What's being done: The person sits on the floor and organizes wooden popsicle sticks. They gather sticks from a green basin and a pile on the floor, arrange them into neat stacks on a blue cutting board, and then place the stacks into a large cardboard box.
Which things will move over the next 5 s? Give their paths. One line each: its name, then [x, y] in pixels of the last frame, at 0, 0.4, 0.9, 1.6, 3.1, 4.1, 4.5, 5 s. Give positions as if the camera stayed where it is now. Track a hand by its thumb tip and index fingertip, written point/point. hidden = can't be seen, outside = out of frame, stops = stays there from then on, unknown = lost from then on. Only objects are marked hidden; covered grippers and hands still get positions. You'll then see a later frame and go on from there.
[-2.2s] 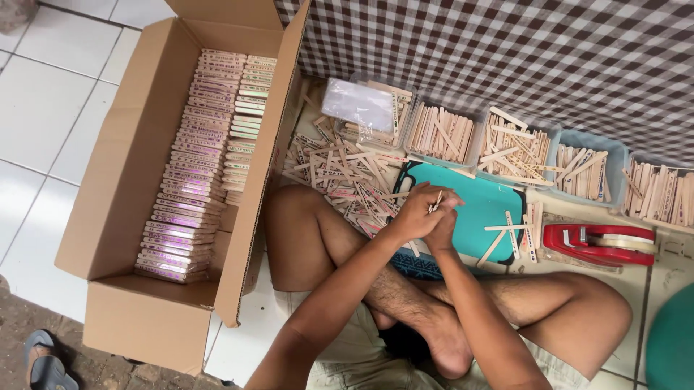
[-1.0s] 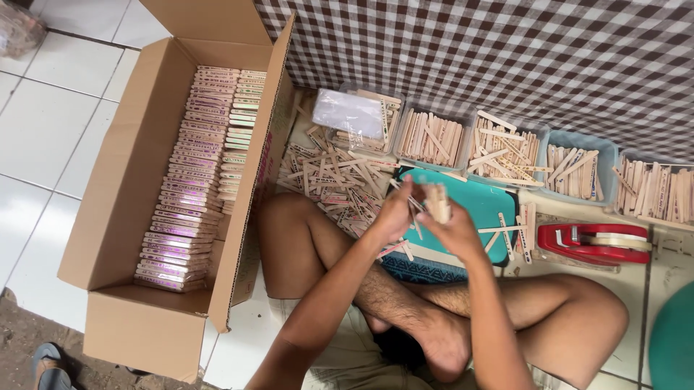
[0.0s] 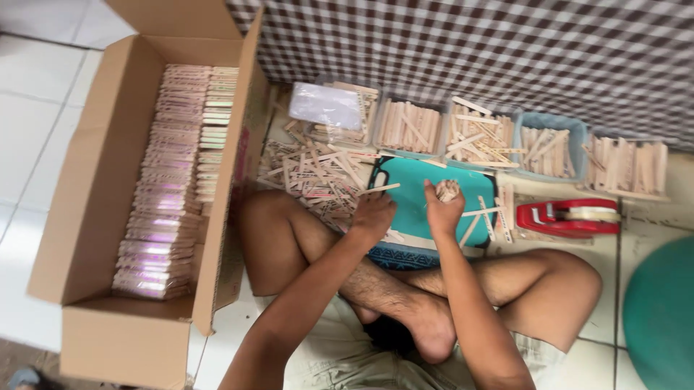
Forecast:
bundle of wooden popsicle sticks: [447, 192] [486, 208] [493, 198] [518, 194] [474, 198] [452, 201] [425, 193] [427, 198]
few loose popsicle sticks: [390, 235] hidden hidden [462, 221] [424, 200] [402, 196] [409, 185] hidden
left hand: [389, 210]/[389, 211] [382, 221]/[384, 225] [383, 232]/[385, 228] [450, 234]/[444, 226] [422, 189]/[427, 193] [407, 176]/[415, 182] [406, 177]/[424, 165] [416, 183]/[437, 177]
right hand: [427, 181]/[438, 190] [477, 217]/[503, 204] [493, 207]/[502, 210] [497, 195]/[508, 194] [450, 194]/[457, 189] [433, 204]/[441, 194] [414, 206]/[414, 202] [408, 197]/[416, 187]

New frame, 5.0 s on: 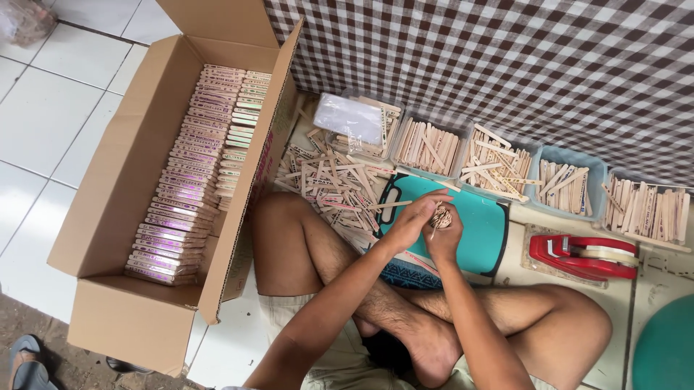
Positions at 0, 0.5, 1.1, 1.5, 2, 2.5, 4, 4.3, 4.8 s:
bundle of wooden popsicle sticks: [440, 217] [434, 211] [446, 212] [487, 222] [487, 217] [452, 212] [459, 207] [454, 211] [447, 211]
left hand: [431, 201]/[453, 198] [461, 229]/[453, 204] [452, 209]/[450, 190] [421, 264]/[426, 249] [430, 207]/[424, 211] [425, 183]/[420, 207] [439, 196]/[435, 200] [436, 196]/[435, 199] [433, 194]/[431, 199]
right hand: [422, 214]/[430, 206] [413, 217]/[420, 212] [429, 206]/[433, 210] [476, 205]/[487, 212] [474, 200]/[487, 206] [430, 209]/[441, 207] [436, 207]/[452, 200] [431, 209]/[442, 202] [429, 212]/[439, 206]

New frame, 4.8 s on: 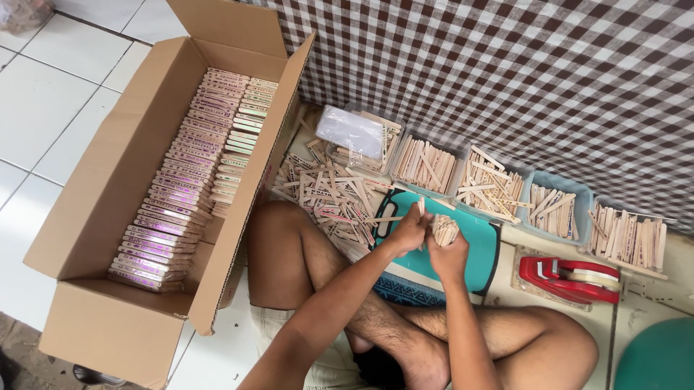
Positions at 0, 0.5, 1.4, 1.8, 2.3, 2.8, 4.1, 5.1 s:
bundle of wooden popsicle sticks: [445, 231] [457, 228] [449, 232] [465, 234] [448, 225] [459, 225] [456, 227] [453, 230]
right hand: [427, 230]/[437, 225] [433, 224]/[449, 219] [428, 226]/[437, 226] [444, 228]/[453, 228] [429, 225]/[441, 220] [441, 224]/[453, 222] [441, 223]/[450, 220] [437, 228]/[442, 223]

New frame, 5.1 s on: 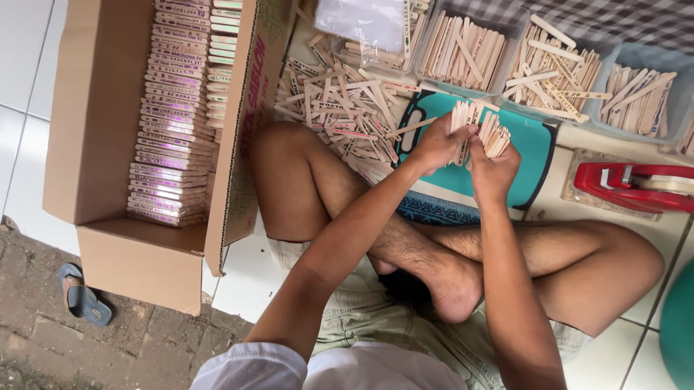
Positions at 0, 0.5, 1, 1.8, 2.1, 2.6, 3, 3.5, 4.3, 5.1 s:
bundle of wooden popsicle sticks: [491, 139] [479, 178] [484, 181] [501, 135] [492, 140] [512, 140] [489, 137] [503, 138] [508, 133] [507, 132]
aligned stack of wooden popsicle sticks: [462, 122] [454, 112] [444, 105] [448, 117] [460, 123] [446, 112] [457, 124] [453, 120] [459, 120] [459, 119]
left hand: [475, 122]/[474, 115] [465, 115]/[467, 113] [453, 106]/[456, 106] [464, 121]/[467, 115] [474, 126]/[474, 127] [463, 118]/[468, 110] [474, 129]/[470, 127] [470, 125]/[467, 120] [479, 127]/[482, 114] [485, 129]/[480, 117]
right hand: [470, 137]/[477, 130] [468, 193]/[474, 179] [459, 196]/[469, 184] [487, 136]/[494, 129] [470, 133]/[479, 131] [492, 134]/[499, 132] [468, 136]/[476, 131] [470, 136]/[484, 134] [491, 137]/[501, 129] [496, 137]/[500, 139]

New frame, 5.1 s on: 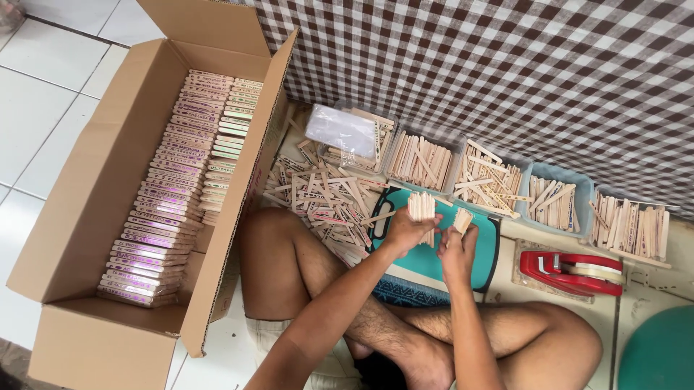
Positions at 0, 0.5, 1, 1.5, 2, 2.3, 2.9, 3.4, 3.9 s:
right hand: [453, 226]/[456, 228] [448, 219]/[455, 225] [446, 224]/[449, 224] [436, 225]/[443, 223] [449, 223]/[452, 220] [440, 223]/[442, 217] [438, 225]/[444, 217] [444, 224]/[447, 218] [451, 220]/[454, 225]

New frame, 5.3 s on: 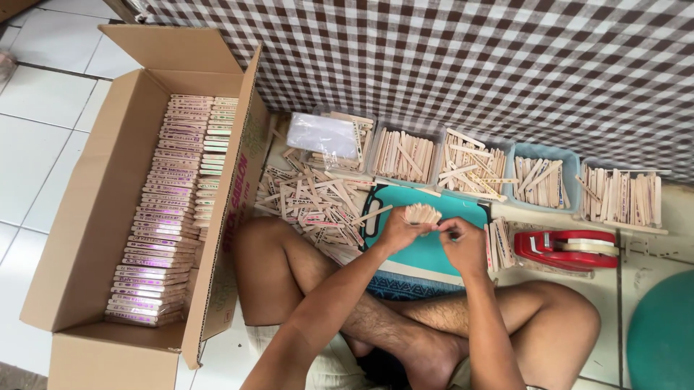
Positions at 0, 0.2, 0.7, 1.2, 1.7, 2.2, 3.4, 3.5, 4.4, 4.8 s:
aligned stack of wooden popsicle sticks: [422, 216] [423, 221] [416, 218] [411, 215] [405, 216] [411, 213] [435, 221] stops
small clear plastic bag: hidden hidden hidden hidden hidden hidden [325, 136] [341, 154] [414, 227] [407, 226]
left hand: [437, 229]/[431, 220] [439, 230]/[433, 227] [438, 231]/[428, 223] [427, 205]/[421, 199] [412, 206]/[412, 211] [413, 203]/[416, 201] [341, 142]/[334, 151] [343, 158]/[341, 162] [412, 215]/[401, 222] [409, 223]/[404, 221]
right hand: [444, 233]/[438, 227] [447, 207]/[442, 197] [395, 200]/[398, 208] [410, 239]/[425, 211] [404, 236]/[414, 209] [402, 231]/[410, 207] [437, 240]/[425, 218] [436, 241]/[425, 219] [432, 241]/[430, 211] [434, 242]/[412, 226]

